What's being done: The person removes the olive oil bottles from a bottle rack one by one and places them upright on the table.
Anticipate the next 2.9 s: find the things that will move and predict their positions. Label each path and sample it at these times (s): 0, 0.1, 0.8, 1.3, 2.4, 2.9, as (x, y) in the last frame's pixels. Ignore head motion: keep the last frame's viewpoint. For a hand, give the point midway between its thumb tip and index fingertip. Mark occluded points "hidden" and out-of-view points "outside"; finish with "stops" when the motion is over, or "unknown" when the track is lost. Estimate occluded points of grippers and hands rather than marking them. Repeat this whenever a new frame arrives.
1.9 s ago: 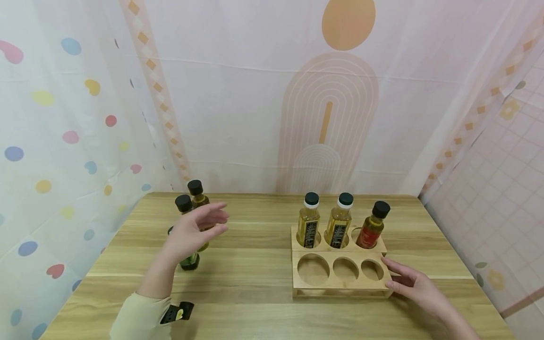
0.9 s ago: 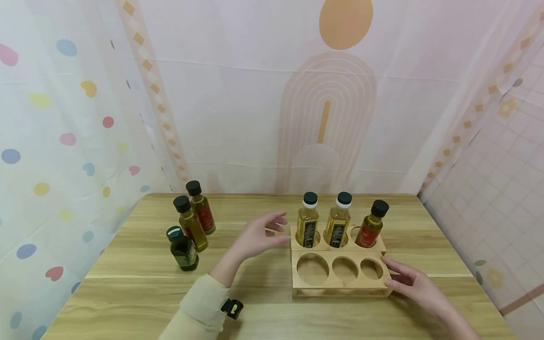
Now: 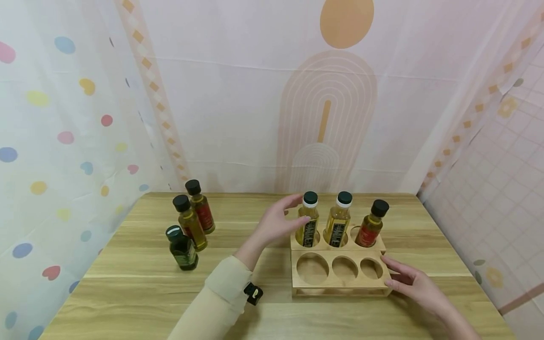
clear olive oil bottle with black label and green cap: (308, 221) (308, 221) (307, 221) (308, 222) (282, 206) (254, 207)
left hand: (294, 205) (295, 204) (299, 201) (302, 202) (273, 182) (244, 184)

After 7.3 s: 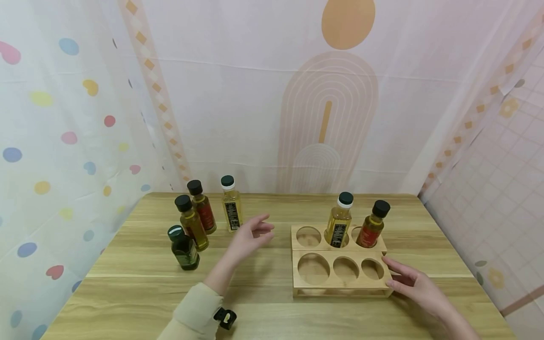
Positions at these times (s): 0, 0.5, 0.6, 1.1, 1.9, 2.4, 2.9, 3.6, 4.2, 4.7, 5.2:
clear olive oil bottle with black label and green cap: (340, 222) (340, 222) (340, 222) (340, 222) (340, 222) (340, 222) (340, 222) (340, 222) (339, 222) (338, 217) (328, 217)
left hand: (259, 224) (282, 222) (287, 222) (308, 217) (322, 209) (328, 203) (331, 201) (333, 199) (333, 200) (331, 192) (321, 191)

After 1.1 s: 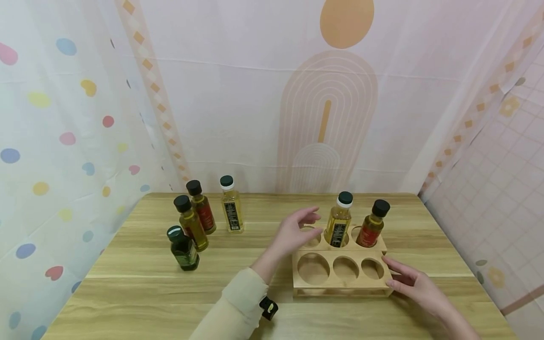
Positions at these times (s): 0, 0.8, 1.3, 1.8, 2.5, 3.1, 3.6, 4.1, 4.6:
clear olive oil bottle with black label and green cap: (339, 221) (339, 221) (339, 221) (339, 221) (339, 221) (339, 222) (338, 216) (328, 216) (307, 218)
left hand: (308, 217) (322, 209) (328, 203) (331, 201) (333, 199) (333, 200) (331, 191) (321, 191) (299, 193)

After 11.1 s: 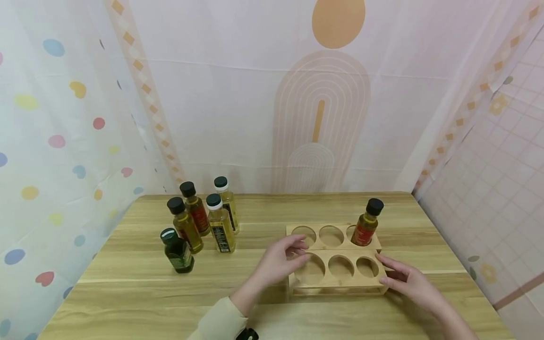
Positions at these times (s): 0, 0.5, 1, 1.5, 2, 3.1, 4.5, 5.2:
olive oil bottle with red label and black cap: (366, 225) (366, 225) (366, 225) (366, 225) (366, 225) (363, 226) (346, 224) (311, 221)
left hand: (296, 245) (323, 241) (340, 228) (349, 218) (361, 212) (355, 212) (335, 206) (299, 204)

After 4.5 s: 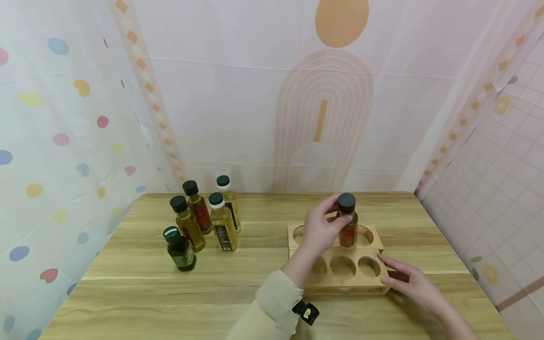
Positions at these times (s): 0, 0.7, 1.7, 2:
olive oil bottle with red label and black cap: (348, 224) (313, 221) (262, 231) (247, 239)
left hand: (337, 206) (302, 203) (249, 212) (233, 219)

